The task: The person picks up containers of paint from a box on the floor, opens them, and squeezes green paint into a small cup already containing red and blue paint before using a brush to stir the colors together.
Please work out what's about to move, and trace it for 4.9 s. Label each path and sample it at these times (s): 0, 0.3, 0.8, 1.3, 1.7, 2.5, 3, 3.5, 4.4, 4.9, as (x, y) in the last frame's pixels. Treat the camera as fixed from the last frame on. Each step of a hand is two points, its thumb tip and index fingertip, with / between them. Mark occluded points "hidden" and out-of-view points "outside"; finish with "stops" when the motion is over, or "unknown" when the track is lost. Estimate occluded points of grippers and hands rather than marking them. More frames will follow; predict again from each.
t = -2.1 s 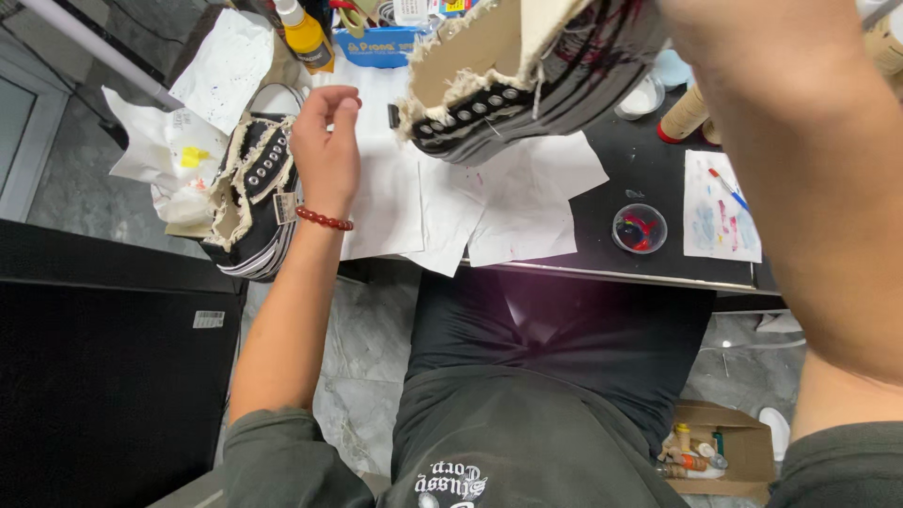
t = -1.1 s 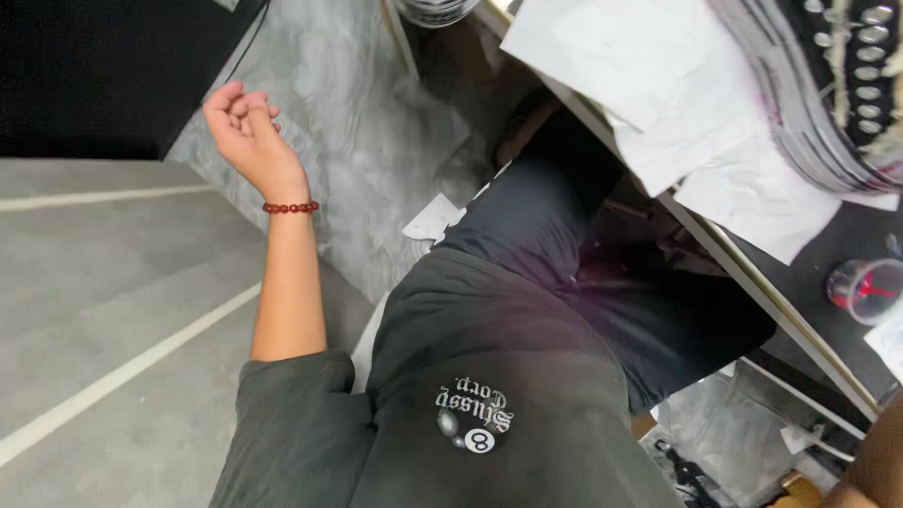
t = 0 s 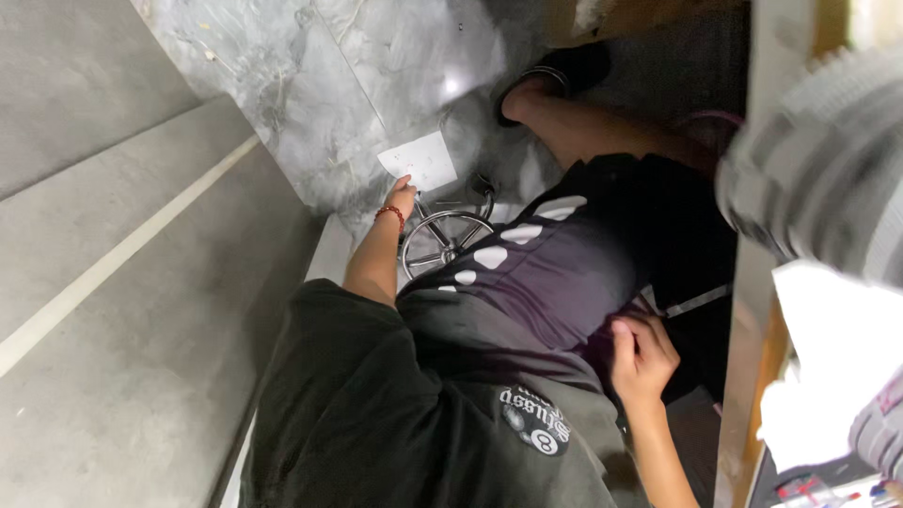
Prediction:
white paper with paint specks: (419, 161) (419, 161) (359, 188) (500, 217) outside outside outside outside outside outside
left hand: (423, 178)/(417, 165) (409, 187)/(391, 178) (389, 171)/(362, 168) (454, 245)/(442, 229) outside outside outside outside outside outside
right hand: (620, 321)/(619, 320) (618, 332)/(607, 336) (626, 310)/(608, 313) (685, 433)/(684, 418) outside outside outside outside outside outside

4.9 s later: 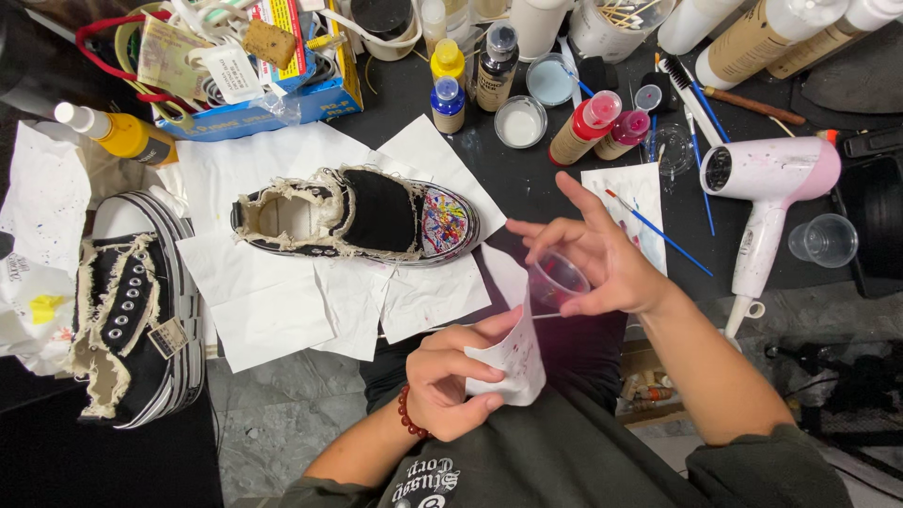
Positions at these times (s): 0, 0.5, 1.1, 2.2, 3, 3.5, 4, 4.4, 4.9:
black sneaker with paint-splattered toe: (356, 216) (356, 216) (356, 216) (382, 154) (389, 134) (392, 147) (405, 140) (401, 141) (363, 134)
white paper with paint specks: (511, 339) (537, 265) (535, 245) (548, 232) stops
small clear cup with red and blue paint: (559, 279) (610, 244) (561, 209) (573, 185) stops
thin pale stick: hidden hidden hidden (350, 153) (359, 141) (364, 162) (365, 134) (365, 149) (481, 269)
left hand: (494, 394)/(495, 379) (493, 314)/(489, 283) (500, 321)/(494, 279) (364, 161)/(351, 157) (375, 146)/(369, 147) (376, 171)/(366, 171) (383, 146)/(373, 149) (381, 162)/(372, 160) (489, 303)/(488, 276)
right hand: (563, 313)/(556, 178) (609, 285)/(650, 142) (547, 241)/(559, 157) (484, 248)/(488, 234) (488, 235)/(473, 218) (504, 240)/(473, 222) (502, 241)/(478, 231) (486, 236)/(468, 221) (625, 368)/(638, 344)

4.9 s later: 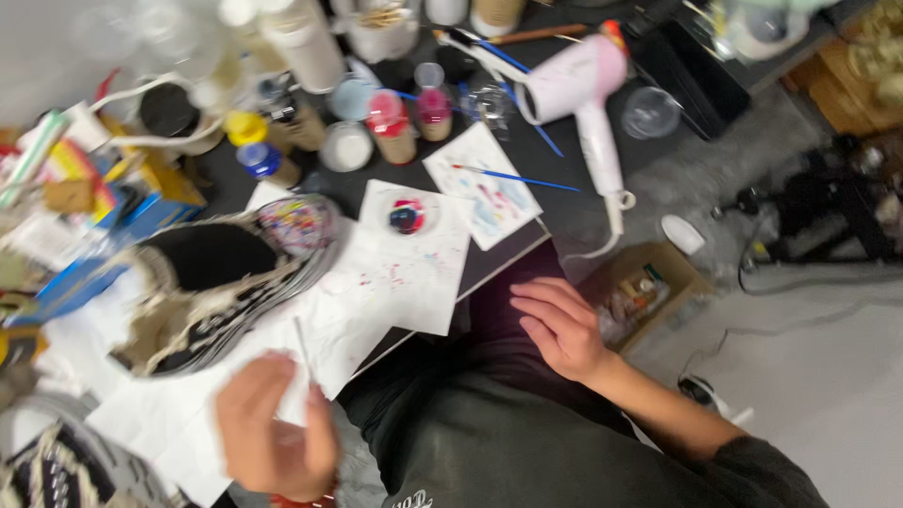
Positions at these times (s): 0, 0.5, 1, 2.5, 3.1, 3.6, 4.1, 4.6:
teal-green paint bottle: hidden hidden hidden (663, 311) (726, 305) (748, 284) (690, 308) (626, 319)
left hand: (332, 367)/(310, 351) (741, 344)/(722, 276) (655, 306)/(657, 291) (643, 300)/(643, 294) (662, 301)/(666, 295) (736, 319)/(744, 272) (652, 327)/(659, 294) (592, 343)/(594, 308)
right hand: (516, 325)/(510, 300) (723, 354)/(722, 296) (647, 332)/(660, 336) (667, 313)/(673, 310) (731, 310)/(716, 299) (757, 296)/(723, 284) (729, 322)/(685, 289) (687, 323)/(631, 291)

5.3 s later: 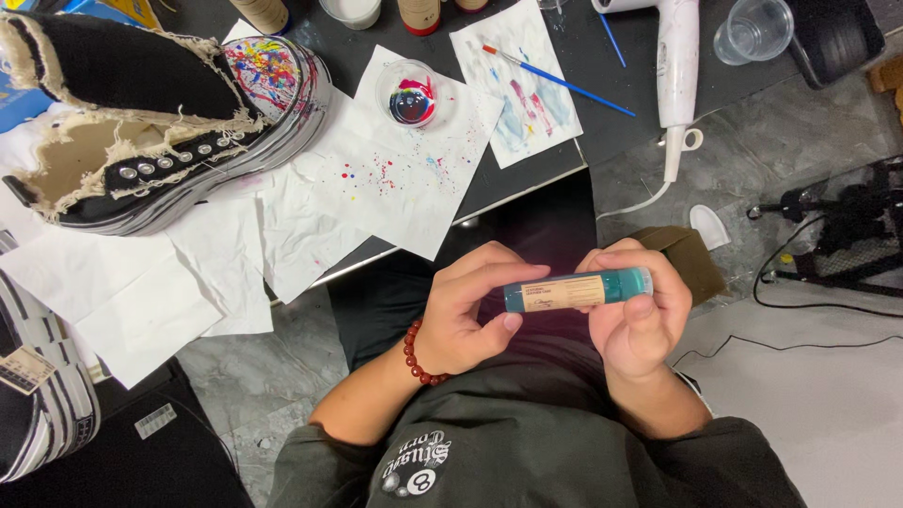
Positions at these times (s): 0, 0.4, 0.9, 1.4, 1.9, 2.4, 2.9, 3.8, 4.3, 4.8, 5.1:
teal-green paint bottle: (576, 291) (571, 291) (564, 291) (596, 292) (639, 262) (706, 277) (690, 268) (753, 259) (741, 248) (615, 267) (584, 269)
teal-green paint bottle: (692, 260) (692, 260) (692, 260) (692, 260) (692, 260) (692, 260) (714, 268) (781, 292) (731, 307) (687, 271) (660, 265)
left hand: (519, 317)/(537, 270) (515, 319)/(532, 272) (522, 312)/(536, 275) (580, 314)/(592, 279) (616, 293)/(632, 257) (704, 293)/(712, 289) (696, 286)/(697, 274) (762, 270)/(756, 269) (786, 302)/(770, 270) (611, 284)/(632, 270) (569, 290)/(584, 265)
right hand: (645, 304)/(604, 259) (640, 301)/(599, 260) (605, 311)/(591, 268) (576, 298)/(596, 264) (608, 275)/(641, 234) (693, 305)/(698, 309) (684, 268)/(689, 276) (809, 329)/(803, 293) (769, 376)/(798, 347) (689, 330)/(662, 296) (642, 323)/(617, 283)

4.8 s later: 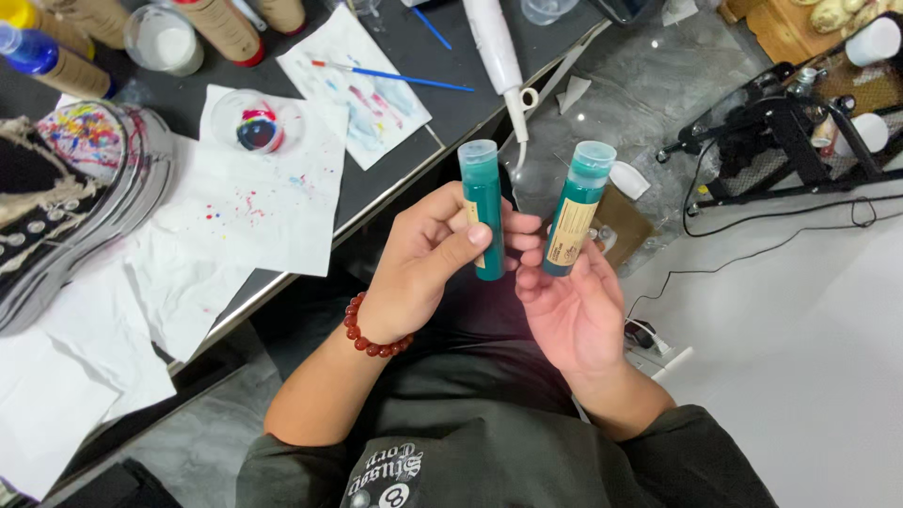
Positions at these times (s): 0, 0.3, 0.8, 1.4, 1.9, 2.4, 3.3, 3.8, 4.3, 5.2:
teal-green paint bottle: (483, 210) (454, 221) (448, 234) (447, 242) (448, 247) (456, 250) (472, 233) (415, 223) (393, 240) (397, 271)
teal-green paint bottle: (576, 209) (477, 236) (420, 258) (372, 289) (393, 291) (404, 295) (496, 239) (469, 257) (455, 285) (488, 263)
left hand: (481, 226)/(503, 210) (442, 244)/(458, 220) (380, 215)/(446, 221) (388, 222)/(447, 239) (389, 231)/(448, 244) (398, 229)/(457, 246) (438, 218)/(476, 229) (460, 253)/(470, 219) (422, 273)/(466, 242) (356, 248)/(416, 235)
right hand: (587, 258)/(554, 234) (540, 264)/(506, 234) (512, 275)/(482, 239) (506, 286)/(477, 252) (501, 293)/(470, 257) (503, 302)/(466, 258) (518, 271)/(492, 238) (494, 292)/(484, 257) (469, 316)/(489, 276) (492, 296)/(524, 265)

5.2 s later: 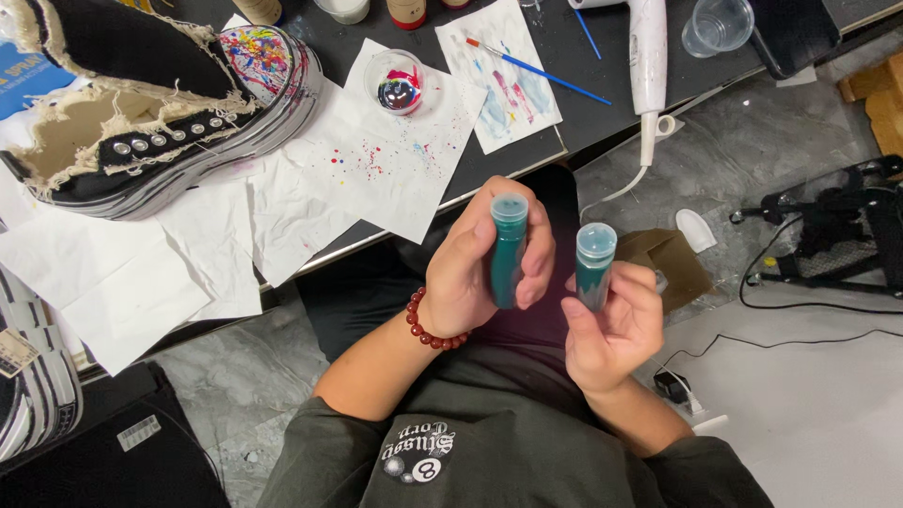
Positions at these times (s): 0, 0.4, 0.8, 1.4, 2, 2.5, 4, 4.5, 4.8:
teal-green paint bottle: (508, 250) (502, 236) (500, 260) (523, 262) (640, 281) (661, 275) (637, 269) stops
teal-green paint bottle: (594, 265) (566, 257) (578, 257) (588, 254) (686, 280) (652, 312) (681, 290) stops
left hand: (479, 217)/(532, 219) (493, 220)/(524, 240) (481, 225)/(515, 281) (518, 275)/(537, 269) (672, 301)/(656, 288) (672, 289)/(675, 274) (639, 283)/(646, 269) (642, 281)/(650, 267) (646, 282)/(655, 267)
right hand: (566, 300)/(611, 277) (549, 291)/(587, 267) (558, 290)/(596, 269) (566, 290)/(596, 264) (646, 285)/(679, 268) (636, 315)/(647, 310) (574, 315)/(577, 303) (592, 301)/(612, 288) (591, 305)/(611, 292)

